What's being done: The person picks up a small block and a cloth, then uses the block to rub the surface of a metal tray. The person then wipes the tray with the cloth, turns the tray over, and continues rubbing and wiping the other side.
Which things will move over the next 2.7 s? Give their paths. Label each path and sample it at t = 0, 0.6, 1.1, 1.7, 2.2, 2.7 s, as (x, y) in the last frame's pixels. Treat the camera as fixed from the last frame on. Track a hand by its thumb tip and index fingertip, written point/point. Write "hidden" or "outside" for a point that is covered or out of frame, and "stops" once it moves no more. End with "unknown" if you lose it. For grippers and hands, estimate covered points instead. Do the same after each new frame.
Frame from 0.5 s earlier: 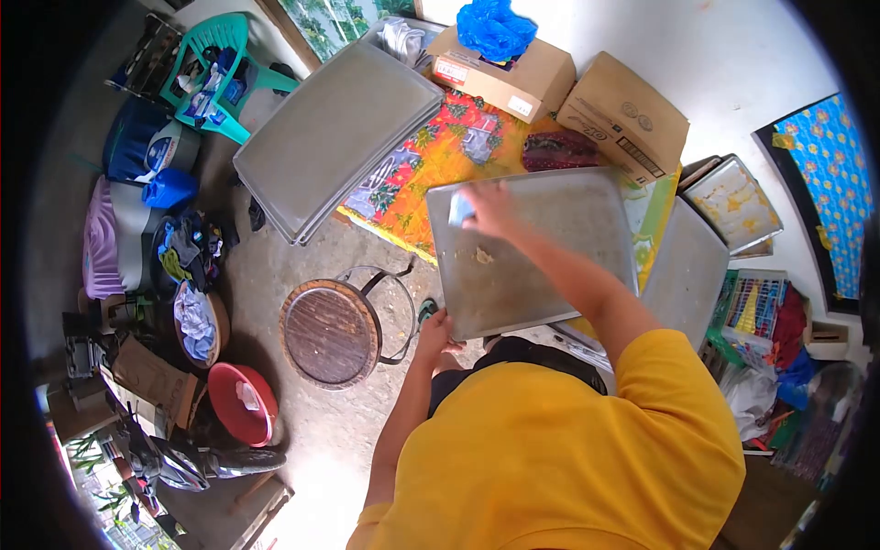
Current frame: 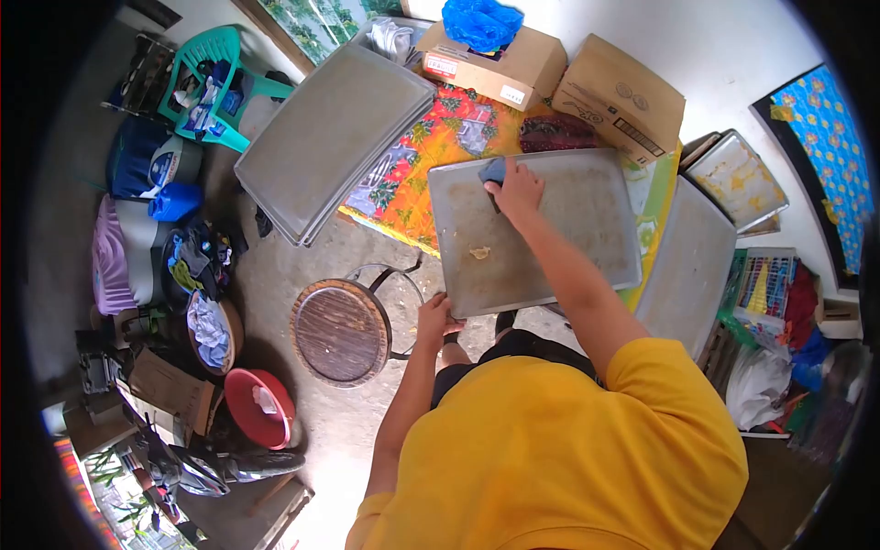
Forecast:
small flat dark scraping block: (492, 175) (481, 237) (485, 240) (493, 214) (476, 214) (443, 255)
left hand: (448, 298)/(452, 294) (449, 313)/(451, 296) (449, 317)/(443, 295) (444, 330)/(451, 309) (448, 330)/(459, 311) (448, 329)/(458, 307)
right hand: (483, 194)/(499, 169) (489, 244)/(509, 224) (481, 248)/(505, 230) (479, 223)/(510, 208) (461, 228)/(487, 215) (444, 267)/(466, 243)

